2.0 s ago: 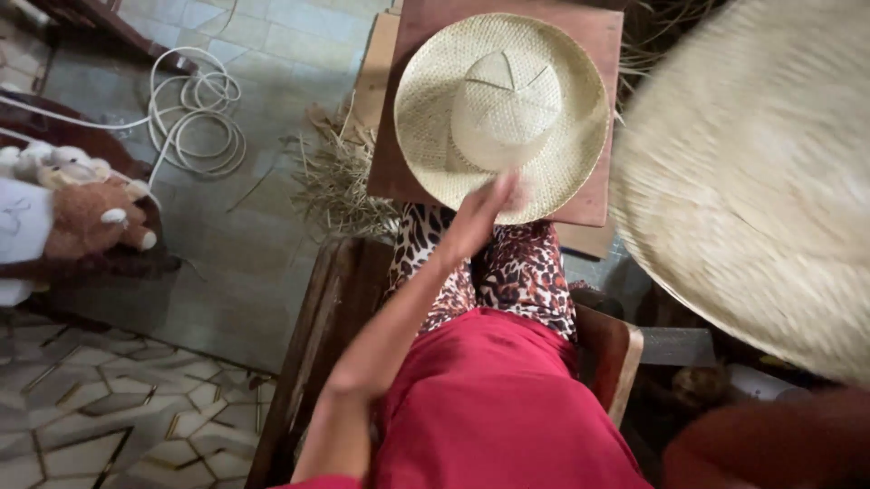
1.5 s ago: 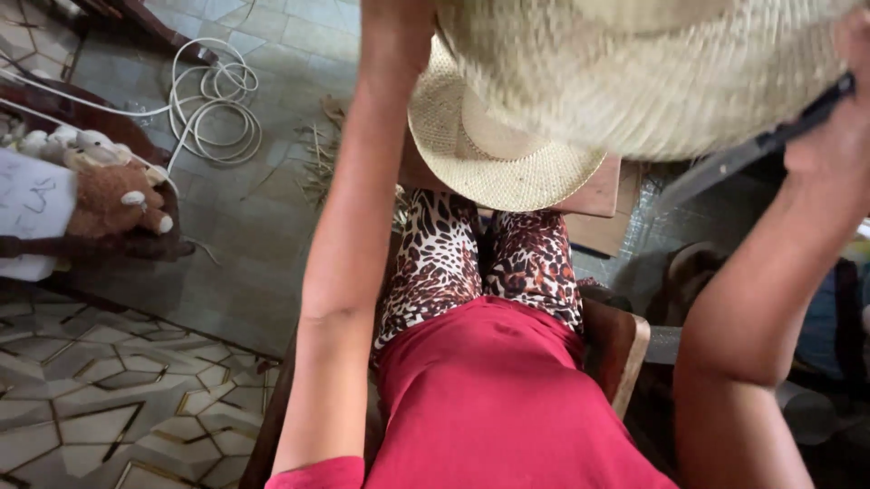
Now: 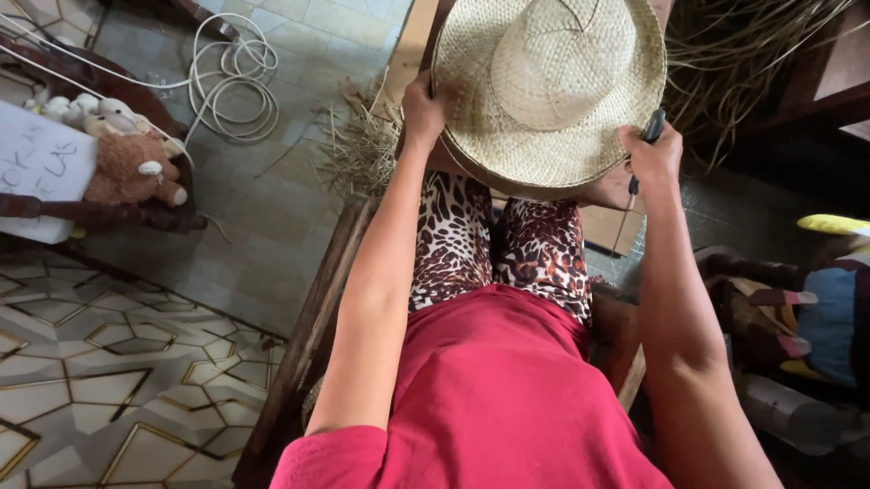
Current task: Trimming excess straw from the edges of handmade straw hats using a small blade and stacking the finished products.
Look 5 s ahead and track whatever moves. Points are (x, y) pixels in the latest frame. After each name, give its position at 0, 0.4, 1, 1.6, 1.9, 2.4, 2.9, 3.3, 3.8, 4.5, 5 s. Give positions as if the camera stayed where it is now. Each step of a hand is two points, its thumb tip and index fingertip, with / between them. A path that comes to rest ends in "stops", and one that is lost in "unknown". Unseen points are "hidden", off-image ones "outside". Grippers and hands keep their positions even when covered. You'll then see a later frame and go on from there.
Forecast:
woven straw hat: (523, 190) (523, 190) (523, 190) (523, 190) hidden hidden hidden hidden (579, 112) (531, 125) (514, 133)
woven straw hat: (551, 77) (551, 74) (555, 69) (554, 75) (546, 87) (549, 85) (539, 85) (548, 76) (597, 104) hidden hidden
black-handled knife: (640, 170) (646, 150) (631, 80) (612, 103) (600, 127) (675, 115) (654, 79) (706, 202) (700, 190) (661, 149) (649, 221)
left hand: (457, 76)/(451, 93) (463, 72)/(452, 77) (527, 54)/(526, 32) (521, 142)/(500, 29) (526, 154)/(493, 57) (462, 47)/(507, 8) (473, 67)/(480, 41) (551, 183)/(570, 177) (467, 81)/(457, 48) (507, 97)/(537, 42) (539, 171)/(546, 100)
right hand: (625, 129)/(642, 141) (623, 127)/(642, 133) (588, 109)/(611, 77) (577, 133)/(607, 81) (565, 142)/(606, 85) (654, 96)/(646, 30) (643, 92)/(651, 66) (715, 155)/(714, 143) (672, 166)/(710, 134) (610, 106)/(613, 83) (635, 179)/(624, 176)

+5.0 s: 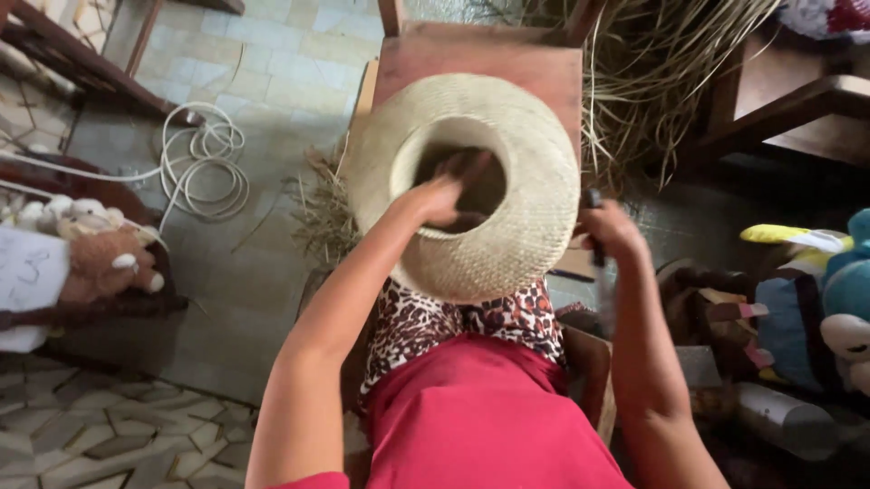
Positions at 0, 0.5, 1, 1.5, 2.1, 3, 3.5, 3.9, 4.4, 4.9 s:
woven straw hat: (462, 187) (338, 193) (278, 250) (416, 232) (474, 181) (473, 143) (441, 162) (429, 150) (448, 168) (409, 138)
woven straw hat: hidden (415, 171) (341, 164) (471, 223) (531, 157) (524, 140) (497, 150) (494, 138) (504, 150) (503, 146)
black-handled knife: (600, 251) (543, 150) (507, 172) hidden hidden hidden hidden hidden (550, 178) hidden
left hand: (485, 222)/(482, 158) (407, 188)/(400, 165) (371, 199)/(369, 177) (429, 186)/(431, 162) (424, 138)/(475, 140) (439, 115)/(481, 118) (414, 104)/(478, 115) (366, 133)/(458, 131) (397, 121)/(464, 119) (453, 168)/(466, 146)
right hand: (579, 215)/(570, 212) (502, 143)/(503, 127) (454, 189)/(454, 176) (497, 186)/(469, 140) (540, 142)/(534, 127) (472, 197)/(482, 161) (488, 172)/(469, 131) (473, 225)/(468, 202) (493, 175)/(489, 141) (600, 164)/(521, 136)

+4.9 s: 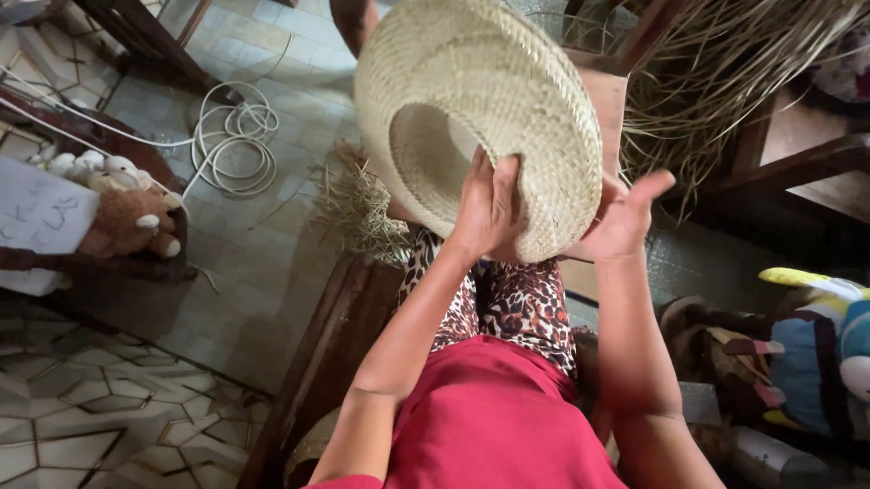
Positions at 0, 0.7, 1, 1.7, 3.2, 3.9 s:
woven straw hat: (476, 129) (505, 158) (508, 145) (405, 135) hidden hidden
woven straw hat: (569, 146) (577, 138) (571, 116) (528, 130) (530, 170) (276, 179)
left hand: (515, 162)/(526, 145) (504, 144)/(524, 158) (509, 136)/(542, 151) (465, 127)/(502, 135) (441, 177)/(433, 165) (211, 259)/(206, 261)
right hand: (653, 179)/(578, 144) (572, 198)/(533, 150) (641, 196)/(542, 157) (463, 303)/(445, 229) (680, 181)/(671, 181) (513, 213)/(513, 189)

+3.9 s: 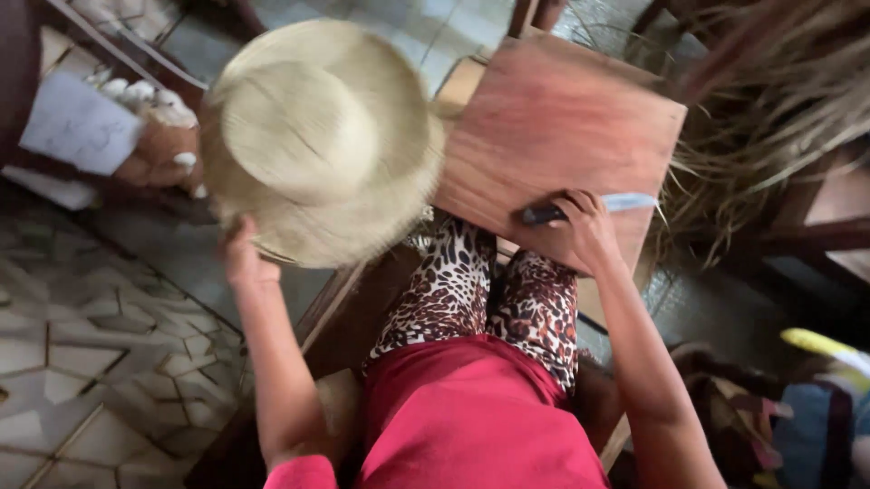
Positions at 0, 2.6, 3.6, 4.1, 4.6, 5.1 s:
woven straw hat: (319, 143) (297, 276) stops
black-handled knife: (587, 208) (596, 247) (598, 265) (599, 262) (635, 252) (742, 336)
straw hat with star-ridged crown: hidden (139, 182) (513, 180) (512, 180) (499, 104) (411, 61)
pale straw hat: hidden hidden hidden hidden (535, 188) (717, 220)
left hand: (245, 208)/(239, 209) (164, 197)/(103, 189) (537, 273)/(524, 255) (522, 260)/(532, 252) (436, 136)/(446, 123) (434, 95)/(437, 136)
right hand: (547, 222)/(553, 198) (569, 228)/(587, 218) (592, 225)/(592, 236) (594, 227)/(599, 235) (619, 233)/(619, 241) (768, 313)/(795, 332)

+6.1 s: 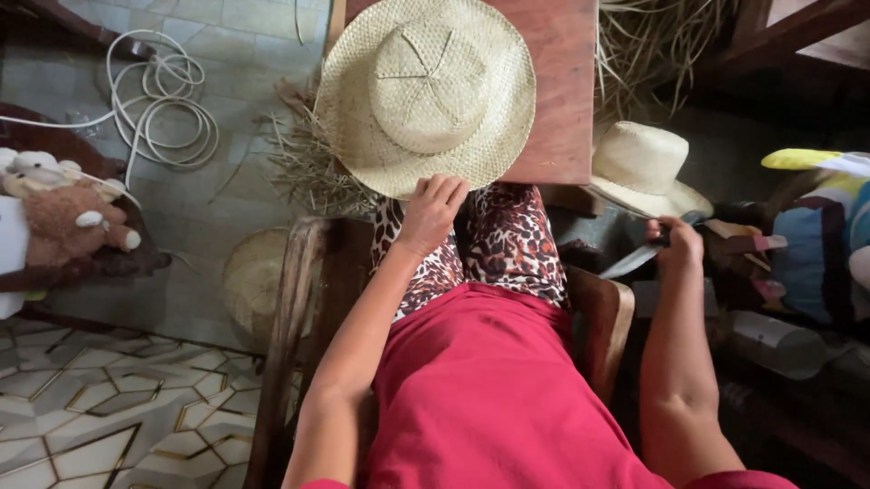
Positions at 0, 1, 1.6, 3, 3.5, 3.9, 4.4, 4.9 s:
black-handled knife: (652, 247) (562, 153) (554, 84) (555, 162) (543, 108) (559, 160) (551, 105) (555, 136)
straw hat with star-ridged crown: (426, 95) (420, 106) (431, 109) (426, 127) (418, 114) (427, 111) (424, 105) (427, 117)
pale straw hat: (644, 170) (607, 186) stops
left hand: (452, 197)/(467, 186) (495, 162)/(504, 143) (505, 171)/(501, 176) (499, 179)/(509, 152) (494, 171)/(490, 177) (497, 179)/(506, 149) (497, 165)/(492, 168) (503, 171)/(508, 157)
right hand: (658, 216)/(659, 217) (532, 148)/(534, 128) (519, 76)/(518, 55) (534, 170)/(522, 133) (513, 97)/(510, 73) (535, 164)/(526, 131) (518, 98)/(520, 68) (533, 136)/(522, 108)

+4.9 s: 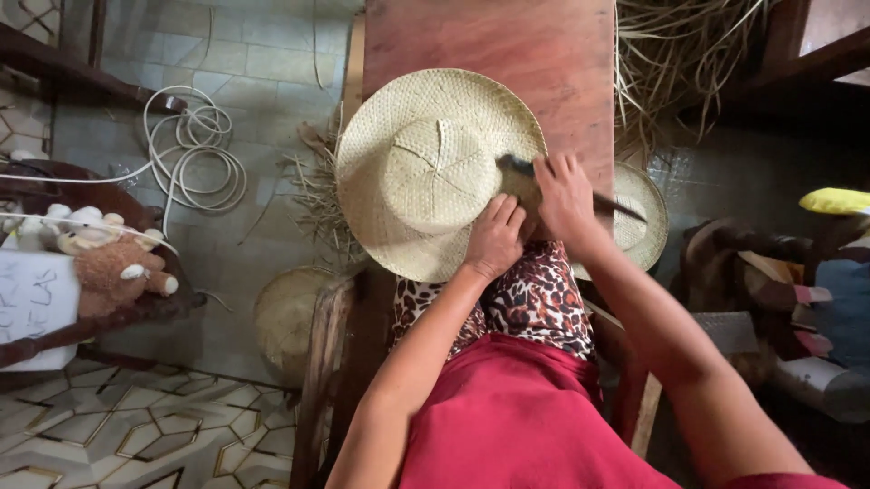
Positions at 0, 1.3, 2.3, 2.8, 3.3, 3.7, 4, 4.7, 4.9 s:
black-handled knife: (571, 187) (554, 152) (560, 188) (567, 159) (560, 235) (574, 174) (569, 187) (559, 190) (561, 236)
straw hat with star-ridged crown: (440, 175) (427, 162) (433, 161) (445, 156) (451, 161) (451, 160) (448, 167) stops
left hand: (519, 225)/(524, 211) (501, 218)/(492, 223) (498, 220)/(495, 220) (506, 223)/(512, 211) (504, 228)/(515, 214) (506, 227)/(514, 215) (501, 234)/(499, 234) (512, 233)/(518, 213) (514, 231)/(512, 204)
right hand: (548, 188)/(535, 162) (525, 137)/(519, 116) (528, 179)/(529, 157) (531, 146)/(531, 127) (537, 223)/(534, 203) (533, 162)/(537, 143) (531, 174)/(539, 155) (525, 166)/(529, 154) (536, 226)/(538, 208)

